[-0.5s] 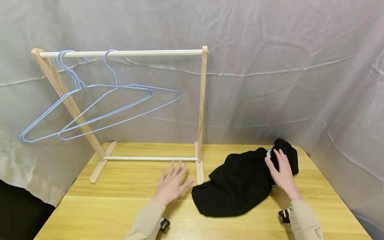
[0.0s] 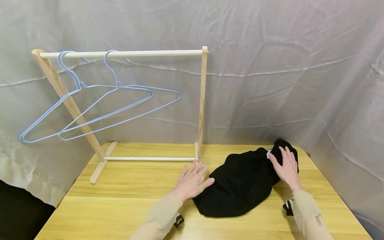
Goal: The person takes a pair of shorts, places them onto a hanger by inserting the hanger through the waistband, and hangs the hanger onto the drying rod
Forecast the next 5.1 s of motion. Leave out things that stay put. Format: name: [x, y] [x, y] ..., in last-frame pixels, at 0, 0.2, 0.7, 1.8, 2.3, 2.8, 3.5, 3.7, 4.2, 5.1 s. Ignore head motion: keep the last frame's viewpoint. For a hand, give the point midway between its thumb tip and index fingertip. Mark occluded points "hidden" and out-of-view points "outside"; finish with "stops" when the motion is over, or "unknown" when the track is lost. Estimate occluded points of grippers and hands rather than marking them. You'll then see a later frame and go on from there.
black shorts with white drawstring: [243, 180] [243, 180] [246, 180] [241, 175] [212, 172] [203, 192] [207, 193] [207, 193] [207, 193] [207, 188]
left hand: [212, 171] [221, 169] [237, 167] [219, 158] [181, 152] [164, 176] [201, 165] [204, 165] [204, 170] [189, 159]
right hand: [276, 151] [277, 150] [279, 152] [286, 152] [261, 150] [238, 180] [244, 162] [242, 162] [241, 167] [243, 162]

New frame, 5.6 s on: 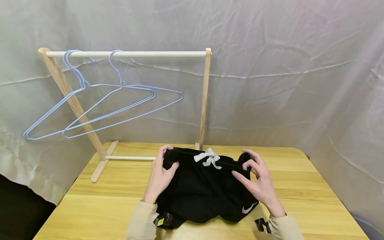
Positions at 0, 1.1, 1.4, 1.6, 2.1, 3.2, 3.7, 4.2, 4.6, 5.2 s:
left hand: [177, 156] [175, 153] [172, 150] [171, 155] [183, 166] [170, 171] [177, 173] [151, 139] [126, 112] [112, 93]
right hand: [241, 173] [244, 163] [244, 163] [245, 164] [243, 169] [243, 173] stops

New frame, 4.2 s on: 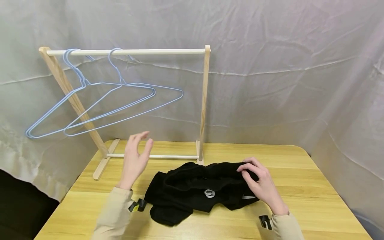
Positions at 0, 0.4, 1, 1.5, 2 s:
left hand: [152, 137] [126, 111] [112, 91] [116, 88] [118, 87]

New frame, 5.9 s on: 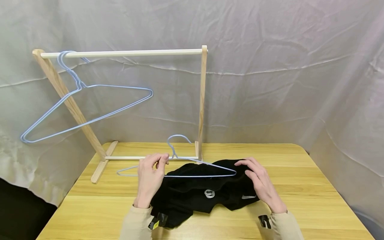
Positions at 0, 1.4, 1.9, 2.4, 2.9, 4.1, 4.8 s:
light blue wire hanger: [175, 158] [192, 162] [198, 163] [189, 162] [198, 159] [212, 164] [219, 157]
left hand: [169, 160] [182, 167] [188, 168] [179, 165] [190, 164] [201, 168] [204, 166]
right hand: [243, 167] [246, 167] [246, 167] [248, 166] [242, 165] [235, 165] [235, 164]

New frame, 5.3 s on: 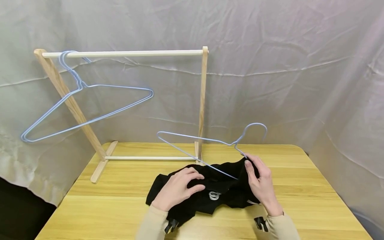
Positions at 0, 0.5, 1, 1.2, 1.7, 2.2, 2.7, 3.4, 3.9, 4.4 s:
light blue wire hanger: [235, 145] [238, 144] [246, 143] [252, 141] [250, 143] [245, 149] [245, 153] [236, 156] [231, 158] [223, 161]
left hand: [205, 183] [187, 187] [177, 172] [174, 162] [167, 155] [165, 158] [168, 162] [172, 162] [176, 163] [181, 166]
right hand: [245, 158] [247, 158] [253, 157] [256, 157] [256, 159] [252, 163] [254, 164] [248, 165] [245, 167] [239, 169]

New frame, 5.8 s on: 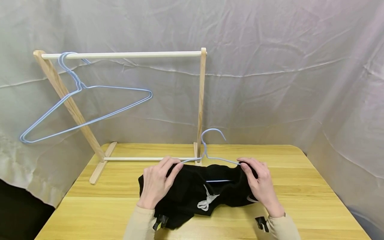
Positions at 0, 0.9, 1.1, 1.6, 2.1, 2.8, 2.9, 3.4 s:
black shorts with white drawstring: [203, 191] [203, 190] [203, 189] [199, 188] [196, 186] [187, 185] [184, 184] [177, 182]
light blue wire hanger: [205, 156] [205, 151] [205, 151] [201, 150] [197, 148] [183, 142] [180, 141] [169, 138]
left hand: [183, 165] [177, 162] [177, 162] [172, 156] [167, 155] [154, 153] [152, 152] [141, 151]
right hand: [240, 162] [247, 160] [246, 159] [241, 160] [242, 158] [222, 139] [219, 135] [207, 115]

